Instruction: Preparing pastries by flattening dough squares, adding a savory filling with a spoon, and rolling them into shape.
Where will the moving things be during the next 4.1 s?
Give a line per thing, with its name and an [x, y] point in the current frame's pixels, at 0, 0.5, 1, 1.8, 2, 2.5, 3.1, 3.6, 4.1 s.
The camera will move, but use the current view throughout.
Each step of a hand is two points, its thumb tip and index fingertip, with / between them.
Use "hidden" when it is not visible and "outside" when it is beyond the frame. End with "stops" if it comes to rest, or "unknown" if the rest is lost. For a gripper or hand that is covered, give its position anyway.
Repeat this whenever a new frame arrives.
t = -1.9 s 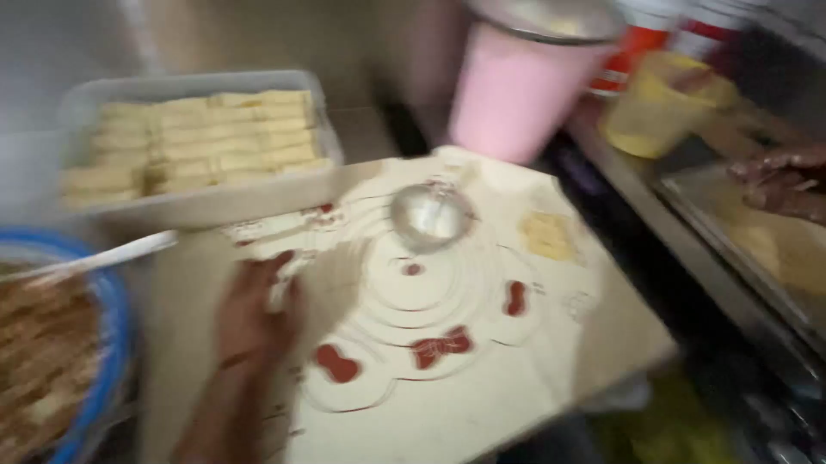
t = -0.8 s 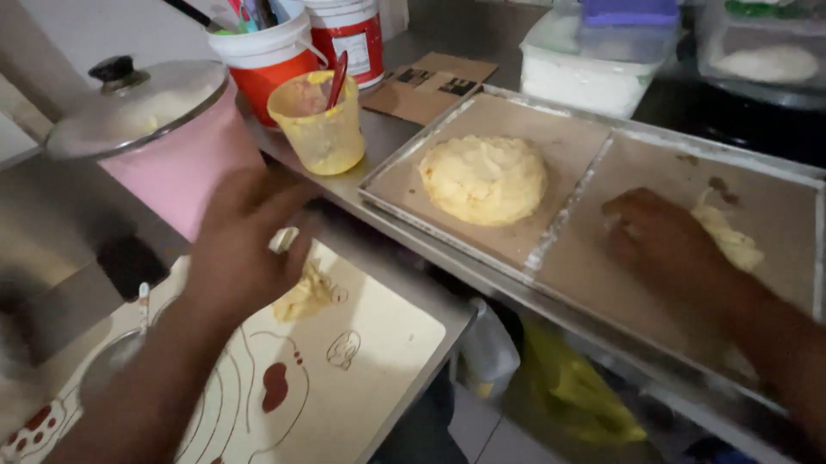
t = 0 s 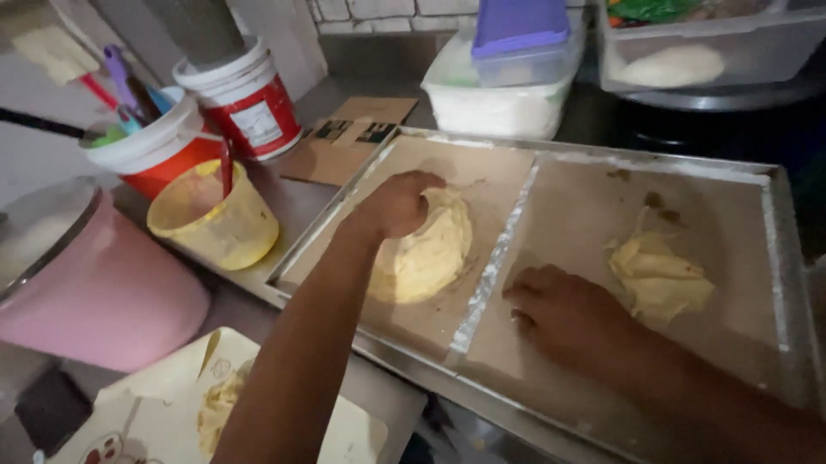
thin round yellow pastry wrapper: [421, 245] [424, 242] [422, 239] [419, 246] [417, 252] [419, 245] [403, 245] [382, 254] [324, 303]
left hand: [418, 199]/[444, 185] [431, 204]/[439, 203] [424, 200]/[434, 194] [433, 225]/[438, 221] [432, 229]/[441, 221] [409, 229]/[423, 228] [381, 234]/[395, 228] [354, 250]/[374, 227] [292, 295]/[320, 278]

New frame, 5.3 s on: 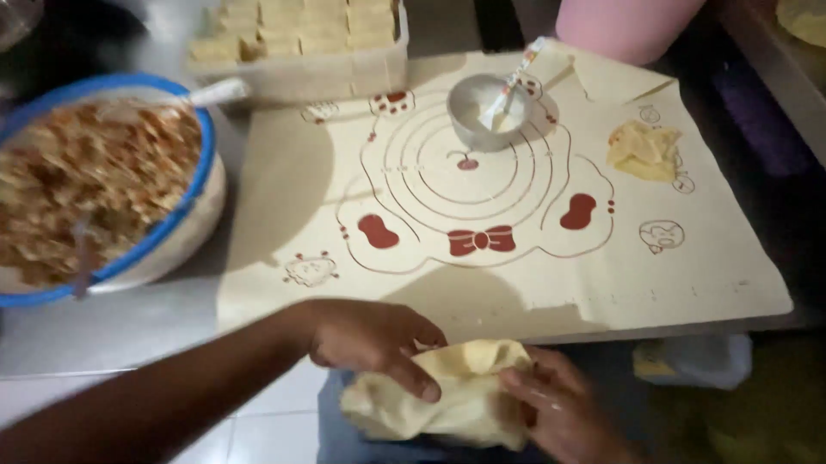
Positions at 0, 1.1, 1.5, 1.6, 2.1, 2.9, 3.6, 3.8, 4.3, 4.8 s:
thin round yellow pastry wrapper: [445, 397] [646, 408] [503, 383] [505, 377] [527, 321] [459, 250] [465, 279] [459, 297] stops
left hand: [441, 392]/[446, 377] [591, 359]/[577, 389] [492, 382]/[427, 382] [488, 381]/[418, 380] [482, 287]/[453, 318] [407, 279]/[398, 286] [436, 271]/[453, 248] [474, 222]/[489, 200] [468, 222]/[493, 209] [475, 207]/[482, 216]
right hand: [509, 371]/[496, 358] [689, 339]/[673, 364] [572, 358]/[546, 348] [588, 358]/[578, 365] [651, 318]/[632, 313] [537, 266]/[525, 255] [543, 279]/[528, 258] [512, 251]/[515, 230] [516, 242]/[505, 235] [521, 244]/[506, 234]

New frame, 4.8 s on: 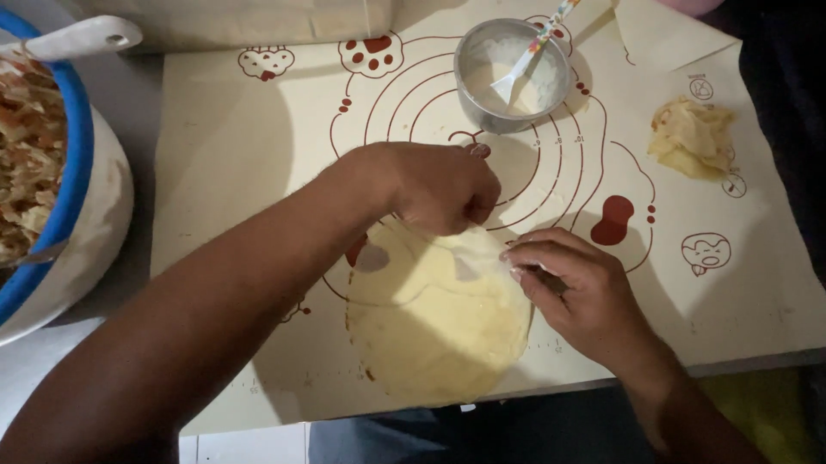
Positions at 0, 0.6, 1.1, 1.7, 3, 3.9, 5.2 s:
thin round yellow pastry wrapper: [438, 311] [437, 314] [438, 313] [446, 305] [284, 371] stops
metal spoon: [36, 255] [36, 255] [36, 255] [36, 255] [10, 262] [11, 220] [14, 262]
left hand: [465, 217]/[472, 224] [467, 220]/[475, 224] [464, 211]/[472, 224] [435, 285]/[437, 208] outside outside outside
right hand: [521, 270]/[504, 256] [512, 273]/[500, 253] [507, 287]/[501, 235] [493, 300]/[506, 220] [38, 248]/[49, 245] [23, 196]/[35, 196] [14, 247]/[14, 250]

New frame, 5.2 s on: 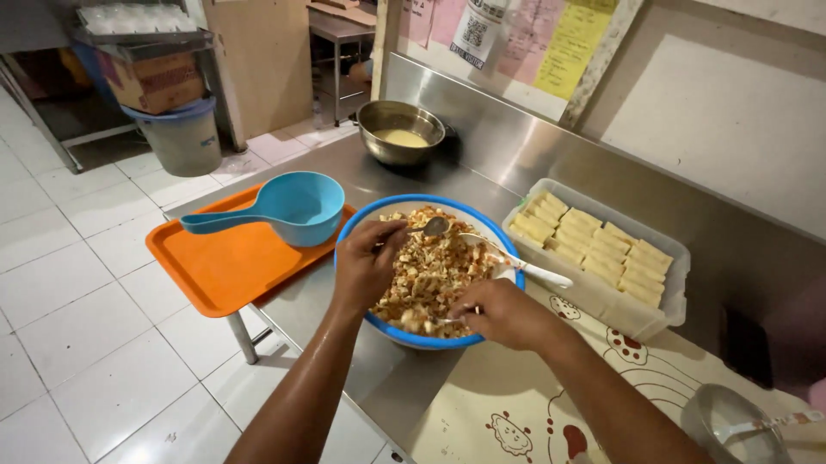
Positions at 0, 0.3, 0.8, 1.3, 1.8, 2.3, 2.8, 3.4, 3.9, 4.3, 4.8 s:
metal spoon: [421, 228] [418, 226] [417, 225] [414, 228] [414, 229] [415, 229] [413, 230] [421, 228] [496, 349] outside outside
metal spoon: [448, 320] [459, 300] [505, 245] [490, 292] [482, 317] [466, 310] [458, 318] [524, 315] outside outside outside
left hand: [403, 230]/[404, 220] [398, 227]/[403, 219] [392, 229]/[397, 219] [394, 228]/[398, 219] [397, 228]/[400, 217] [396, 228]/[402, 218] [397, 230]/[402, 221] [395, 230]/[401, 224] [476, 350]/[492, 345] outside outside
right hand: [461, 317]/[452, 316] [475, 298]/[464, 295] [527, 267]/[512, 249] [519, 303]/[505, 296] [502, 316]/[492, 314] [487, 311]/[473, 308] [466, 320]/[455, 319] [549, 323]/[537, 320] outside outside outside

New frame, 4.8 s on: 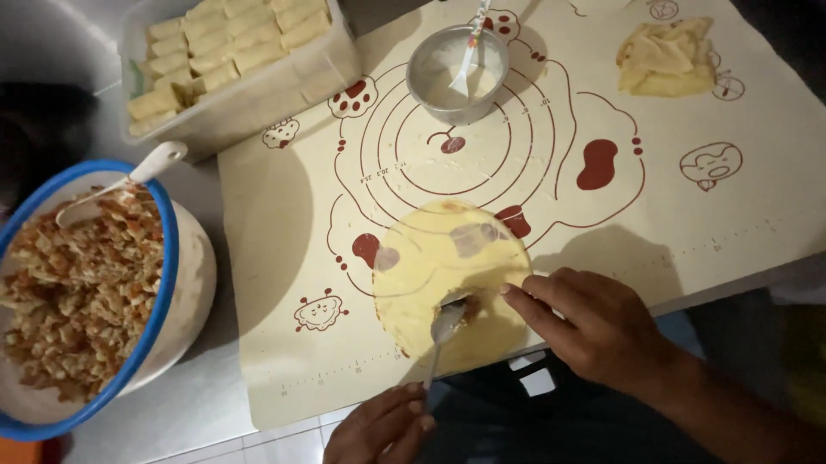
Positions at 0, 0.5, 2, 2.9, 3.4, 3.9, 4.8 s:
metal spoon: [436, 348] [281, 308] hidden [176, 221] [204, 245] [458, 391] [426, 404]
metal spoon: [490, 294] [493, 209] [154, 276] [126, 226] [519, 294] [521, 303] [540, 328]
left hand: [430, 419]/[422, 415] [264, 359]/[285, 335] [247, 204]/[252, 200] [270, 202]/[277, 198] [242, 258]/[262, 253] [441, 455]/[439, 429] [376, 400]/[385, 391]
right hand: [532, 298]/[512, 286] [552, 214]/[516, 208] [150, 254]/[140, 272] [254, 174]/[245, 175] [573, 321]/[541, 297] [566, 328]/[540, 305] [599, 344]/[572, 325]

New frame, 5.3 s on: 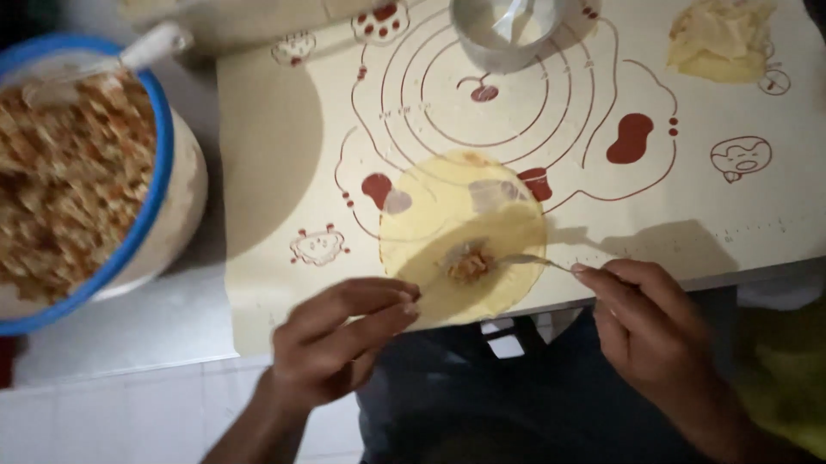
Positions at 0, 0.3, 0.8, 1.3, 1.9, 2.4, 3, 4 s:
thin round yellow pastry wrapper: [462, 236] [462, 236] [462, 236] [462, 236] [462, 236] [462, 236] [462, 236] [448, 266]
metal spoon: [432, 277] [397, 274] [389, 279] [420, 257] [382, 287] [45, 241] [64, 253] [64, 253]
metal spoon: [549, 263] [523, 267] [524, 256] [518, 281] [553, 254] [83, 194] [110, 218] [110, 218]
left hand: [396, 329]/[412, 313] [348, 337]/[358, 319] [338, 331]/[354, 319] [369, 284]/[382, 276] [317, 341]/[334, 329] [14, 291]/[33, 289] [411, 261]/[441, 234] [500, 214]/[496, 216]
right hand: [603, 290]/[579, 264] [570, 283]/[548, 267] [575, 265]/[546, 254] [559, 297]/[541, 278] [604, 261]/[583, 251] [103, 199]/[121, 192] [530, 299]/[529, 258] [500, 290]/[515, 285]

